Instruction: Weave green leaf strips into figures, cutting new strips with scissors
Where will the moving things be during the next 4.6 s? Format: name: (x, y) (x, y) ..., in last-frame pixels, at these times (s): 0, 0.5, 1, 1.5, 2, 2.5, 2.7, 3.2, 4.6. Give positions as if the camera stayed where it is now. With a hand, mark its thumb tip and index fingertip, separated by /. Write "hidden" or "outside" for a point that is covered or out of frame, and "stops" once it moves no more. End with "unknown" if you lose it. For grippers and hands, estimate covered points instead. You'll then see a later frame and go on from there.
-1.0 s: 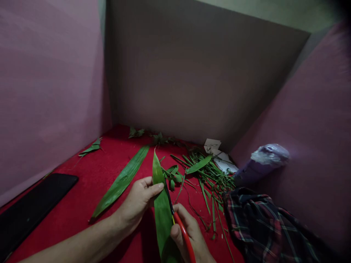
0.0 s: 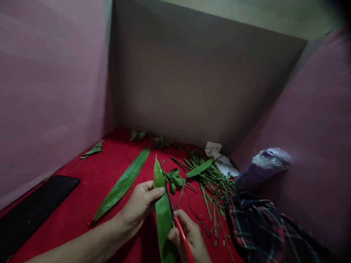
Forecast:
short pointed green leaf: (163, 210) (161, 211) (162, 209) (163, 210) (165, 211) (162, 213) (162, 213) (164, 216) (168, 220)
left hand: (168, 189)/(169, 192) (165, 185)/(166, 189) (166, 186)/(167, 187) (167, 188)/(169, 190) (169, 192)/(171, 193) (165, 184)/(164, 189) (165, 185)/(162, 190) (169, 192)/(167, 196) (170, 194)/(164, 199)

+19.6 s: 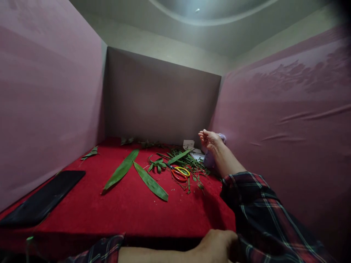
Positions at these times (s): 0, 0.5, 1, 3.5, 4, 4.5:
short pointed green leaf: (150, 183) (150, 183) (150, 183) (150, 183) (146, 177) (152, 166)
long green leaf: (121, 171) (121, 171) (121, 171) (121, 171) (130, 159) (126, 155)
right hand: (202, 129)/(200, 130) (203, 125)/(201, 127) (137, 198)/(138, 203) (146, 199)/(142, 200) (153, 190)/(155, 184) (157, 171)/(159, 176)

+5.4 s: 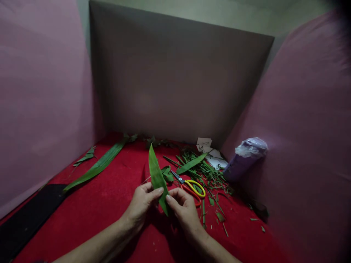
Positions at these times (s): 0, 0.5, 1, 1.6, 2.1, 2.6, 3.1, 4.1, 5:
short pointed green leaf: (157, 178) (153, 174) (160, 167) (163, 170) (163, 170) (151, 161) (142, 159) (142, 162) (145, 165)
scissors with red and yellow handles: (189, 186) (189, 186) (189, 186) (189, 186) (189, 186) (186, 185) (191, 193) (185, 211) (184, 212)
left hand: (167, 189)/(166, 188) (167, 189)/(165, 190) (163, 190)/(168, 184) (167, 190)/(161, 197) (167, 191)/(163, 197) (158, 179)/(154, 184) (150, 173)/(148, 177) (152, 176)/(149, 180) (154, 179)/(151, 180)
right hand: (167, 196)/(168, 199) (166, 198)/(168, 204) (171, 194)/(171, 202) (174, 192)/(169, 196) (175, 189)/(173, 195) (198, 196)/(192, 192) (187, 206)/(183, 180) (173, 223)/(172, 205) (171, 221)/(171, 204)

